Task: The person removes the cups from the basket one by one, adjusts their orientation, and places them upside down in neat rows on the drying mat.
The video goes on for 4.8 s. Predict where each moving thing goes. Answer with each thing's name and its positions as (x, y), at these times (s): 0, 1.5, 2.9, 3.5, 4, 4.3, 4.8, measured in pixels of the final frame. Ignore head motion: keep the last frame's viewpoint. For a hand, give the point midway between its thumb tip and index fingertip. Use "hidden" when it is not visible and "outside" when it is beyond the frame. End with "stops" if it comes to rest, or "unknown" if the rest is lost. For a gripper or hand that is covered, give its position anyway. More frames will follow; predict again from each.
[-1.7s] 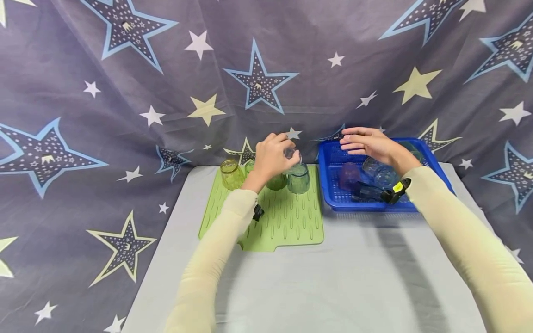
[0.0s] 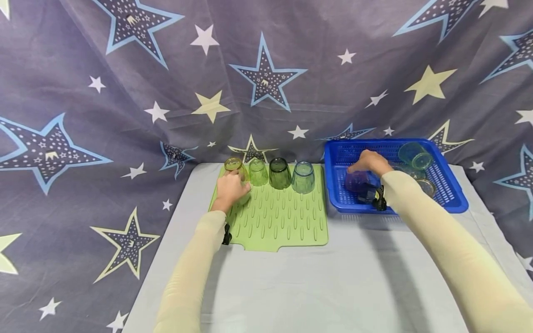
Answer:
pink glass cup: (355, 179) (351, 176) (352, 174) (353, 169) (356, 147) (355, 142) (351, 144)
right hand: (347, 171) (346, 176) (347, 176) (347, 172) (352, 148) (351, 143) (348, 146)

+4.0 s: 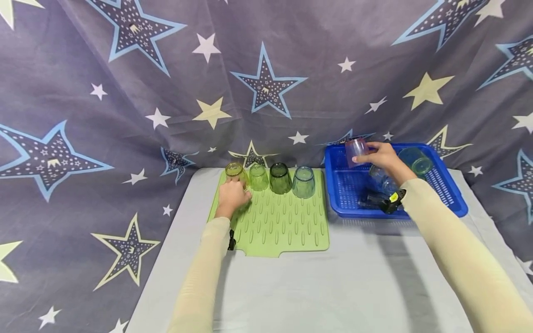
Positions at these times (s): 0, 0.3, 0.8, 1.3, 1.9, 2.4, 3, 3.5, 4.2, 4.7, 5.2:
pink glass cup: (356, 153) (355, 147) (351, 150) (340, 156) (334, 162) (330, 165) (329, 168) (326, 170) (328, 171) (327, 172) (320, 172)
left hand: (240, 190) (240, 190) (240, 189) (241, 189) (241, 189) (242, 187) (264, 163) (305, 157) (331, 157) (328, 156) (319, 156)
right hand: (352, 152) (351, 148) (348, 151) (336, 156) (331, 163) (327, 166) (326, 169) (322, 170) (316, 170) stops

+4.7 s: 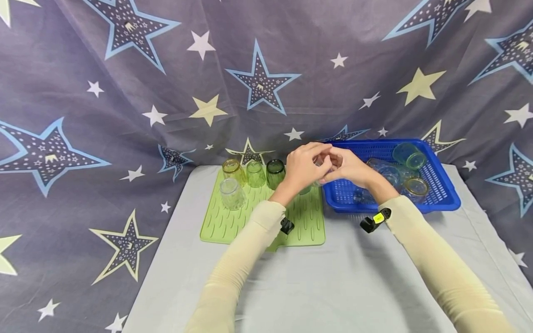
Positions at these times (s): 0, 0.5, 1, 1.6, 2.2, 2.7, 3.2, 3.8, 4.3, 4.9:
pink glass cup: (321, 167) (314, 167) (290, 171) (270, 184) (264, 193) stops
smoky gray glass cup: (364, 194) (364, 194) (364, 194) (364, 194) (368, 194) (352, 192) (351, 190) stops
left hand: (322, 152) (314, 152) (288, 160) (267, 176) (261, 184) (260, 187) stops
right hand: (311, 166) (310, 164) (328, 160) (349, 180) (349, 188) (342, 181) (345, 174) (341, 176) (346, 183) (346, 182)

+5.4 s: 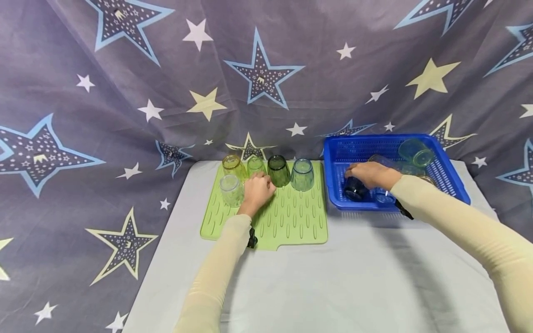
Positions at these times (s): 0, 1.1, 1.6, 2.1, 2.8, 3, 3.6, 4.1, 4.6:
smoky gray glass cup: (356, 186) (351, 182) (352, 177) (353, 170) (355, 161) (353, 160) (348, 160) stops
right hand: (349, 178) (346, 181) (347, 176) (349, 171) (352, 159) (352, 158) (347, 158) stops

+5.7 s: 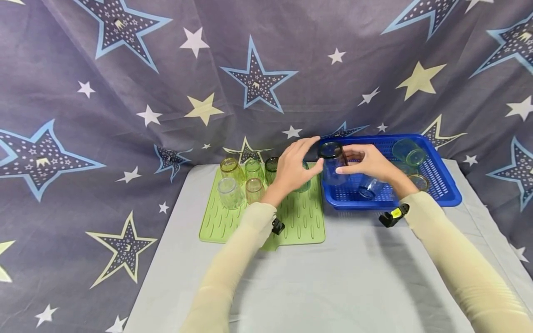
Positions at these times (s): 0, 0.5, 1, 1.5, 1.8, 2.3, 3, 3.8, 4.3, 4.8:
smoky gray glass cup: (333, 162) (334, 165) (334, 165) (330, 164) (327, 165) (322, 166) (292, 175) (283, 189) stops
pale blue glass cup: (370, 187) (370, 187) (370, 187) (370, 187) (370, 187) (370, 187) (370, 187) (370, 187) (360, 185) (359, 183)
left hand: (314, 149) (337, 148) (334, 147) (328, 151) (325, 152) (320, 152) (291, 164) (283, 179) stops
right hand: (331, 160) (327, 162) (324, 166) (320, 165) (319, 163) (316, 163) (340, 163) (354, 179) (361, 181) unknown

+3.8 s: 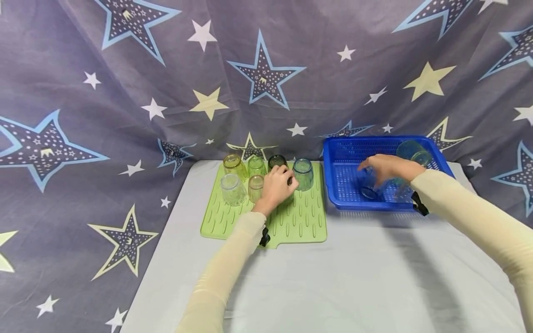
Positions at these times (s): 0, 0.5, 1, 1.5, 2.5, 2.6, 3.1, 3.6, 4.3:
pale blue glass cup: (371, 185) (371, 185) (370, 185) (369, 184) (368, 183) (367, 183) (367, 182) (366, 181) (361, 174)

